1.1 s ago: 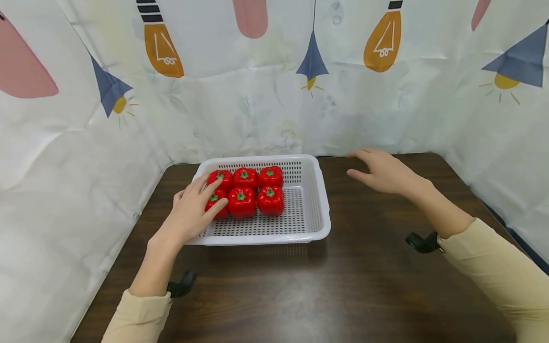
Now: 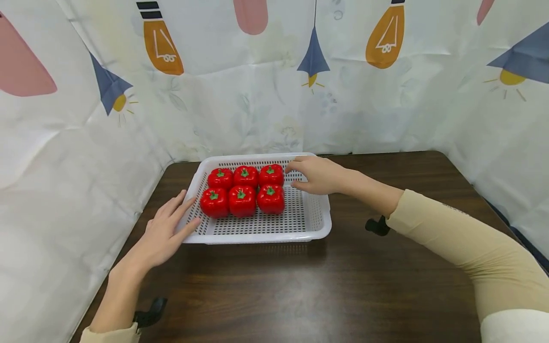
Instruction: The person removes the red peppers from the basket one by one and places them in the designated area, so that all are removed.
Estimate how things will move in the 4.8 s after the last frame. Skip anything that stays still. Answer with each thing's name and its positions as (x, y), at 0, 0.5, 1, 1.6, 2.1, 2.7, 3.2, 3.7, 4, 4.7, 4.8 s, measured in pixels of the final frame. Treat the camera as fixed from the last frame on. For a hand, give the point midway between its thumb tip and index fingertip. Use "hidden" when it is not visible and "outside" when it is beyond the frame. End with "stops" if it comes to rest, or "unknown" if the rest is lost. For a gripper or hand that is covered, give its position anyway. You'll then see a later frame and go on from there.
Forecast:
red bell pepper: (270, 199) (270, 199) (271, 199) (270, 201) (273, 204) (280, 201) (291, 190) (311, 175) (325, 167) (346, 161) (348, 162)
right hand: (280, 182) (265, 191) (262, 199) (258, 206) (260, 208) (268, 203) (279, 192) (299, 175) (314, 166) (337, 159) (338, 161)

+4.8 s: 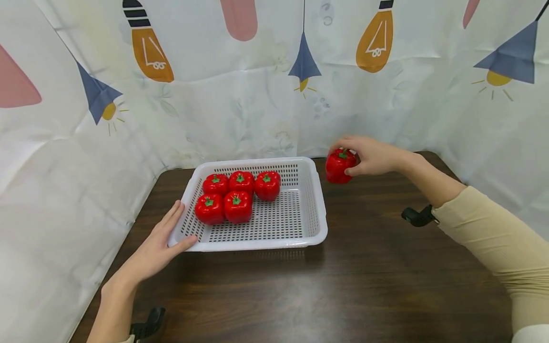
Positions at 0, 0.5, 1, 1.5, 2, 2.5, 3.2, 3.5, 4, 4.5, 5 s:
red bell pepper: (341, 166) (343, 177) (339, 185) (334, 187) (331, 188) (331, 192) stops
right hand: (331, 164) (333, 175) (329, 183) (324, 184) (323, 183) (322, 172) (289, 171) (274, 178) (256, 183) (251, 186) (253, 189)

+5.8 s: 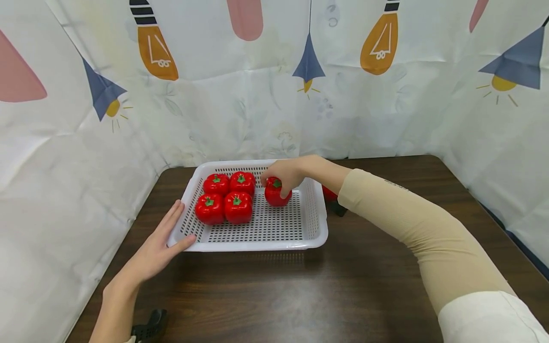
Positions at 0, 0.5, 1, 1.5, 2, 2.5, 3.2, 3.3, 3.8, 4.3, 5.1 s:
red bell pepper: (277, 191) (290, 180) (309, 169) (332, 162) (355, 159) (369, 166) (368, 181) (368, 182) (364, 185) (364, 184) (366, 181)
right hand: (263, 194) (279, 185) (299, 174) (323, 165) (347, 160) (362, 167) (362, 182) (361, 183) (356, 184) (353, 183) (309, 165)

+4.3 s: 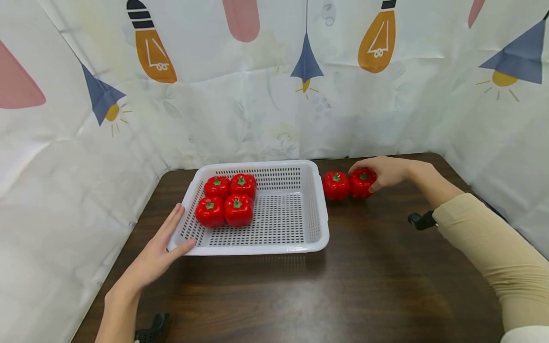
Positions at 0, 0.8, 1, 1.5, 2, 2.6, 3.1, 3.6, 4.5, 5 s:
red bell pepper: (238, 211) (238, 211) (238, 211) (238, 211) (238, 211) (238, 212) (239, 215) (244, 218) (256, 212) (272, 202)
right hand: (353, 182) (308, 165) (283, 171) (245, 195) (233, 205) (227, 213) (226, 219) (228, 221) (244, 217) (260, 207)

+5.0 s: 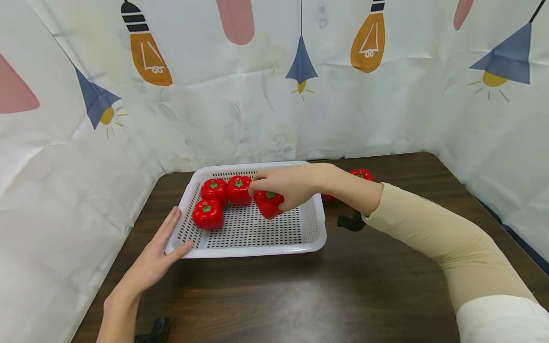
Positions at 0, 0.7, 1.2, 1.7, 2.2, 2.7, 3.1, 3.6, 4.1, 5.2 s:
red bell pepper: (269, 203) (305, 177) (336, 166) (371, 159) (394, 159) (393, 168) (387, 176) (385, 180) stops
right hand: (257, 208) (295, 180) (328, 170) (364, 160) (388, 159) (387, 168) (381, 175) (376, 180) (373, 179) (330, 156)

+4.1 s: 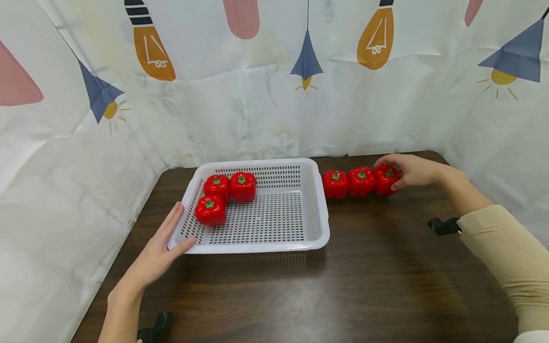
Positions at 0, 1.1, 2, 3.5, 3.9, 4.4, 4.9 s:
red bell pepper: (243, 187) (243, 187) (243, 187) (242, 189) (244, 191) (247, 195) (256, 196)
right hand: (378, 178) (334, 154) (270, 166) (231, 191) (231, 190) (232, 194) (240, 196)

